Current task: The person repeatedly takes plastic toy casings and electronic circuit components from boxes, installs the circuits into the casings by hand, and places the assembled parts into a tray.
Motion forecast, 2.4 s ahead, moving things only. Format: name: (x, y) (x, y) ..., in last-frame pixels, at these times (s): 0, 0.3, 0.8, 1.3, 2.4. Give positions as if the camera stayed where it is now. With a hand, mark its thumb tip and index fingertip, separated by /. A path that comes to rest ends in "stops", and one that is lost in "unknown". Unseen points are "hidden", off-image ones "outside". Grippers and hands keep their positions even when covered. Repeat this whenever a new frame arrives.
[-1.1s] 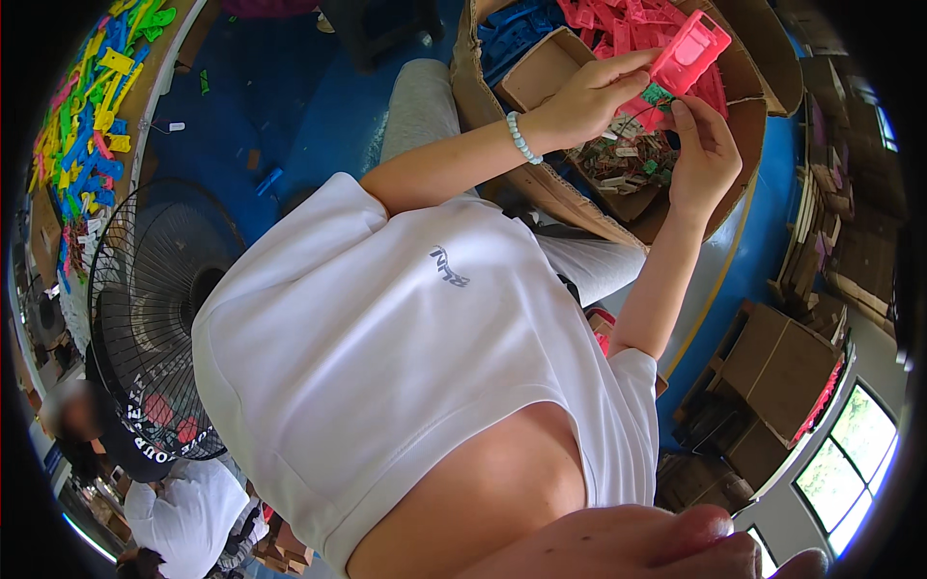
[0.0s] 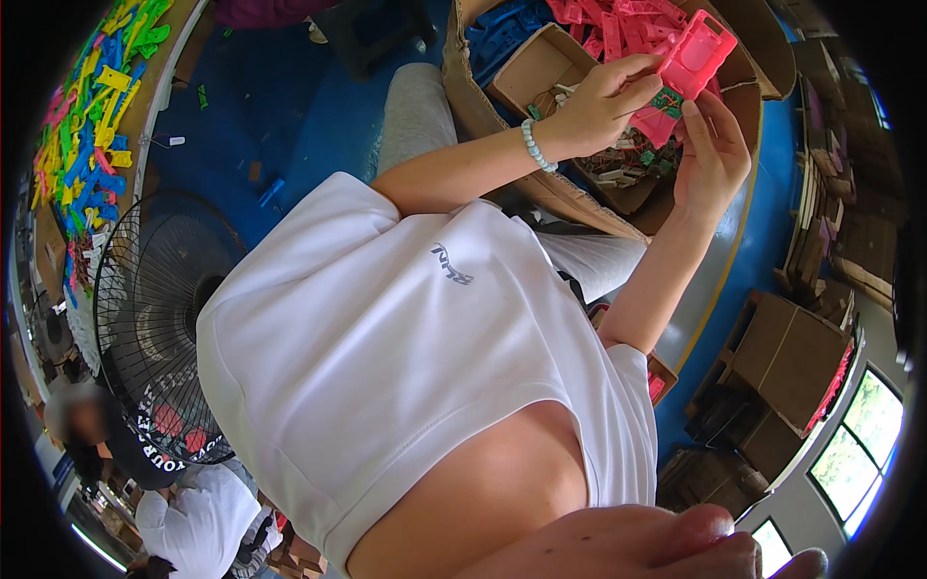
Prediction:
pink plastic toy casing: (685, 74) (680, 73) (687, 56) (658, 42) (681, 121)
green circuit board with wires: (666, 103) (660, 102) (678, 77) (643, 63) (647, 143)
left hand: (659, 80)/(673, 69) (656, 81)/(670, 69) (676, 66)/(684, 45) (645, 32)/(664, 33) (663, 100)/(694, 113)
right hand: (688, 105)/(696, 89) (685, 109)/(696, 92) (660, 138)/(676, 128) (714, 129)/(729, 120) (733, 93)/(745, 75)

